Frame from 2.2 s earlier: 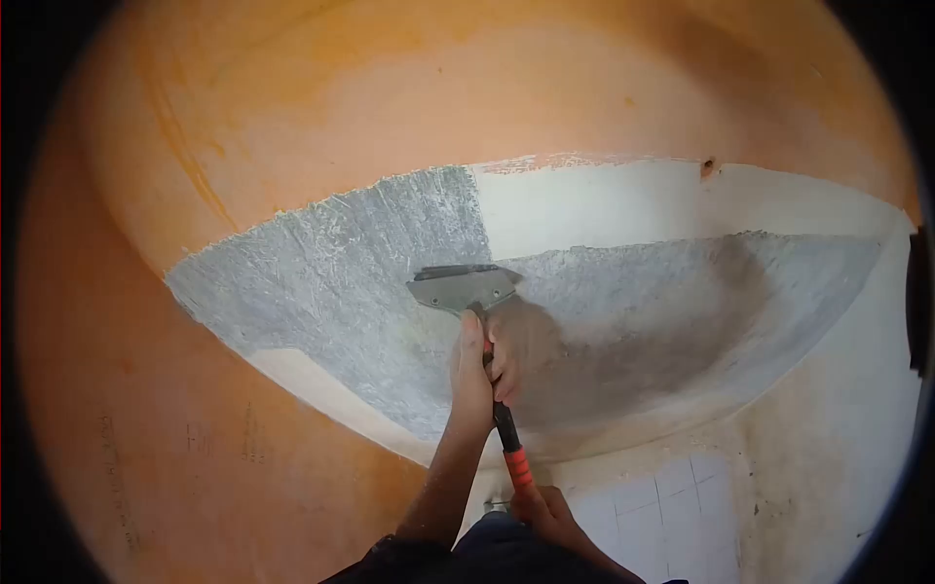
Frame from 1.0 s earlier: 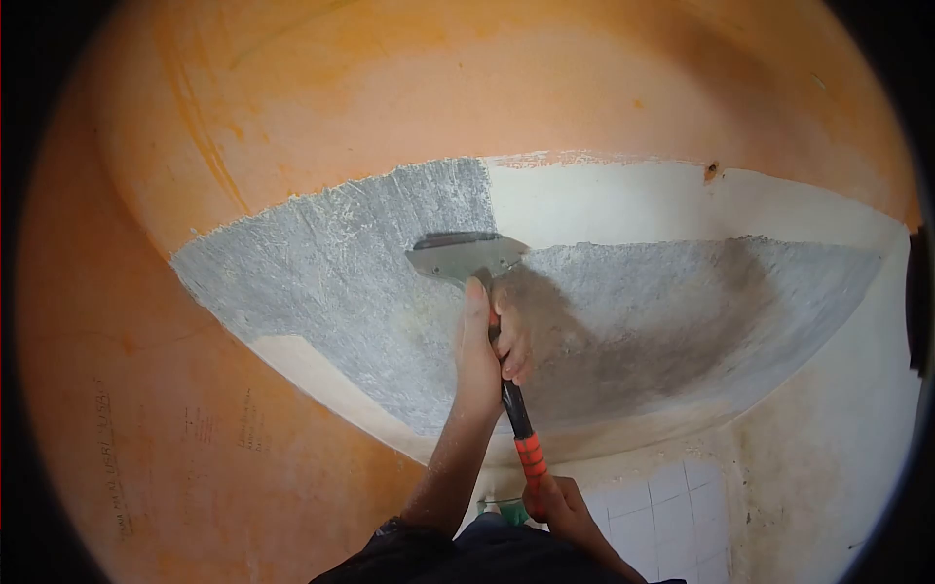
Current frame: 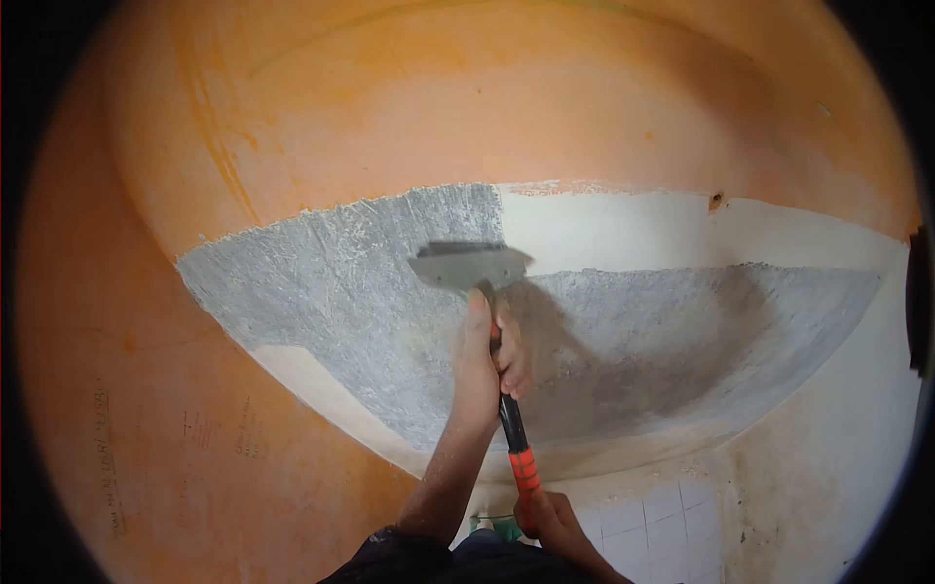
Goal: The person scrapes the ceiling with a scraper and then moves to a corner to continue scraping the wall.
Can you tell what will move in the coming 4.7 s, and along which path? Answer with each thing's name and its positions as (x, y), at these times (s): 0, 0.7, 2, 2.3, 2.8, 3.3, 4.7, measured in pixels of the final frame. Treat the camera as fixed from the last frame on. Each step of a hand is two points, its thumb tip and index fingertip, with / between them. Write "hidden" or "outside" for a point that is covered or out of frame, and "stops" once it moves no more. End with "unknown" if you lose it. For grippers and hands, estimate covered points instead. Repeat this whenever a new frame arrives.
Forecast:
long scraper with grey head and black-orange handle: (497, 350) (497, 345) (494, 309) (493, 306) (494, 313) (491, 321) (498, 376)
left hand: (467, 297)/(505, 321) (467, 287)/(506, 312) (459, 250)/(501, 279) (458, 247)/(501, 272) (457, 254)/(501, 278) (454, 257)/(496, 284) (465, 369)/(481, 363)
right hand: (536, 491)/(530, 525) (537, 490)/(524, 527) (538, 477)/(537, 512) (544, 475)/(533, 514) (541, 487)/(539, 524) (543, 487)/(532, 527) (511, 500)/(519, 464)

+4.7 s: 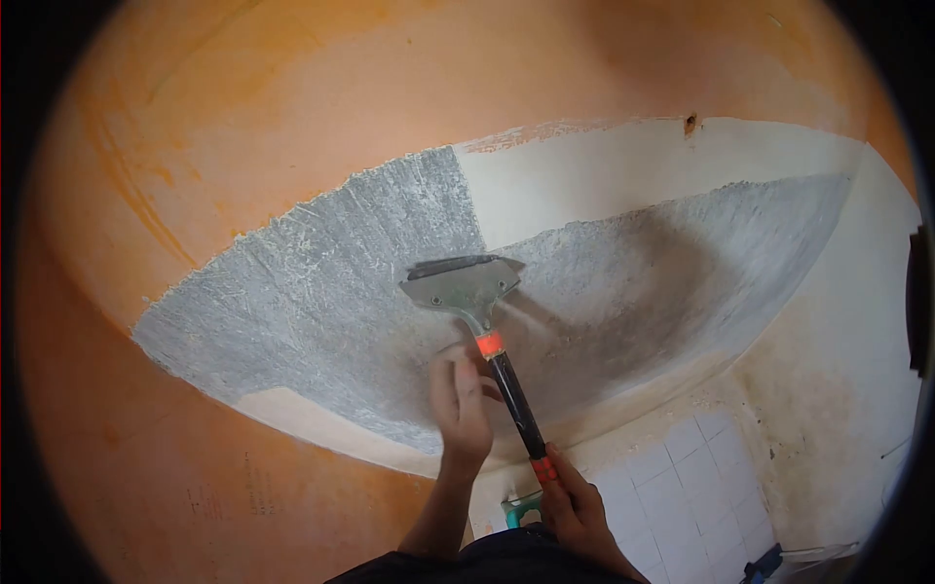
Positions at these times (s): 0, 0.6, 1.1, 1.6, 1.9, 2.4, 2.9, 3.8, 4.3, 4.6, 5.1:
left hand: (462, 367)/(477, 355) (469, 344)/(397, 310) (474, 345)/(402, 313) stops

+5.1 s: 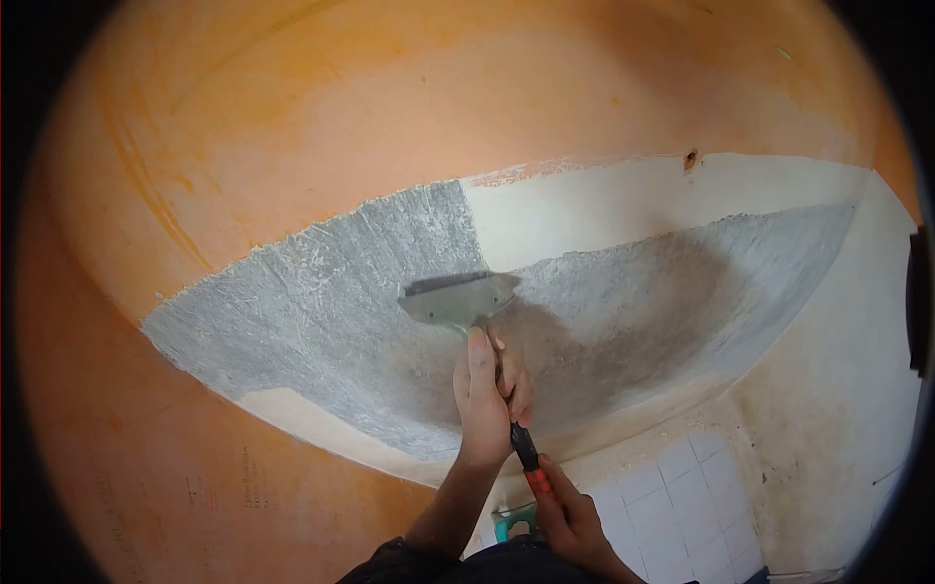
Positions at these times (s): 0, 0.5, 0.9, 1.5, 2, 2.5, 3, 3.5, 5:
long scraper with grey head and black-orange handle: (500, 381) (495, 369) (501, 381) (507, 382) (504, 382) (506, 378) (502, 360) stops
left hand: (471, 338)/(506, 346) (467, 320)/(506, 329) (470, 335)/(505, 344) (482, 329)/(513, 340) (476, 328)/(508, 340) (479, 321)/(509, 339) (468, 307)/(505, 324) (461, 299)/(500, 310) (457, 292)/(497, 306)
right hand: (539, 503)/(541, 461) (543, 497)/(543, 451) (543, 501)/(544, 458) (548, 505)/(546, 458) (548, 502)/(547, 453) (553, 499)/(549, 455) (557, 492)/(553, 444) (552, 493)/(547, 440) (548, 502)/(546, 442)

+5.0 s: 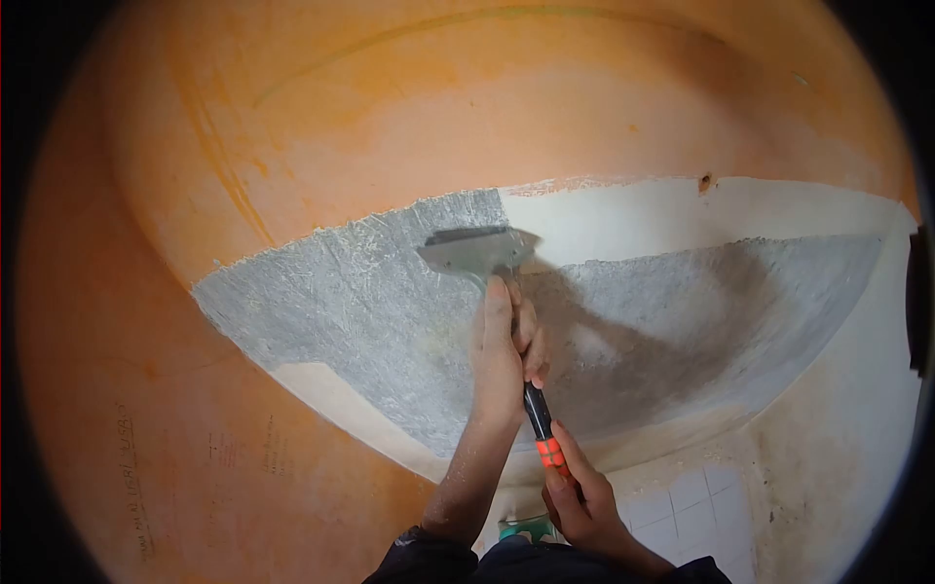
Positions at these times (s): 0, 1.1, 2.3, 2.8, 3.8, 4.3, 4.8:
long scraper with grey head and black-orange handle: (519, 342) (516, 332) (522, 370) (525, 373) (530, 377) (526, 370) (522, 356)
left hand: (488, 280)/(521, 296) (485, 263)/(519, 283) (503, 318)/(529, 335) (510, 322)/(536, 337) (511, 323)/(538, 341) (504, 317)/(532, 332) (497, 308)/(528, 324)
right hand: (548, 484)/(554, 429) (550, 478)/(553, 417) (548, 495)/(555, 455) (553, 500)/(561, 460) (558, 498)/(566, 456) (559, 497)/(566, 454) (558, 491)/(566, 447)

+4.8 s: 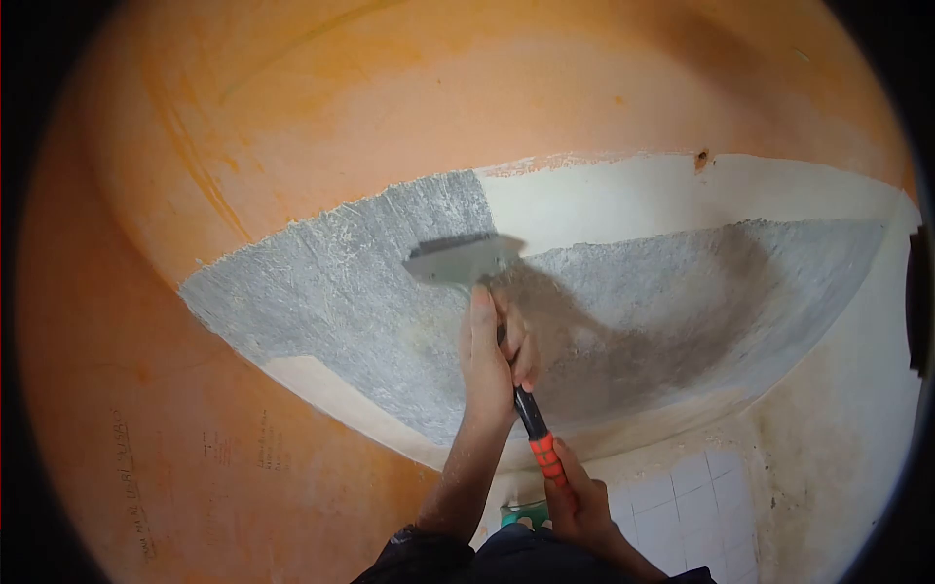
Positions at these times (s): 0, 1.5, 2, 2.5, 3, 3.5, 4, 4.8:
long scraper with grey head and black-orange handle: (505, 347) (506, 343) (500, 322) (494, 305) (492, 301) (513, 352) (523, 362) (522, 366)
left hand: (476, 297)/(510, 314) (476, 280)/(511, 298) (463, 261)/(502, 273) (457, 245)/(498, 259) (455, 239)/(497, 251) (485, 301)/(517, 316) (499, 311)/(526, 343) (497, 315)/(524, 341)
right hand: (548, 487)/(556, 441) (551, 484)/(559, 436) (553, 479)/(559, 426) (553, 479)/(563, 417) (549, 481)/(561, 422) (539, 489)/(556, 444) stops

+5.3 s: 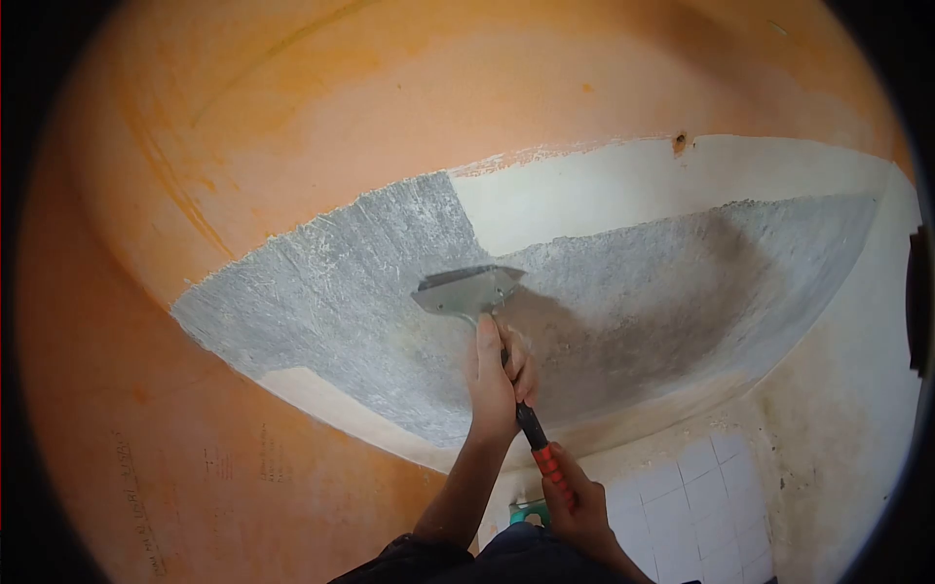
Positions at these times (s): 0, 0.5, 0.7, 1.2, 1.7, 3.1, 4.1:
long scraper with grey head and black-orange handle: (507, 369) (496, 356) (499, 361) (501, 364) (502, 358) (495, 344) (486, 328)
left hand: (480, 319)/(509, 340) (469, 295)/(497, 316) (471, 298)/(499, 328) (478, 303)/(498, 343) (473, 296)/(497, 335) (461, 278)/(490, 312) (450, 259)/(484, 280)
right hand: (546, 484)/(554, 445) (547, 482)/(552, 442) (542, 482)/(551, 443) (542, 479)/(551, 441) (549, 479)/(556, 440) (545, 480)/(553, 436) (545, 476)/(554, 423)

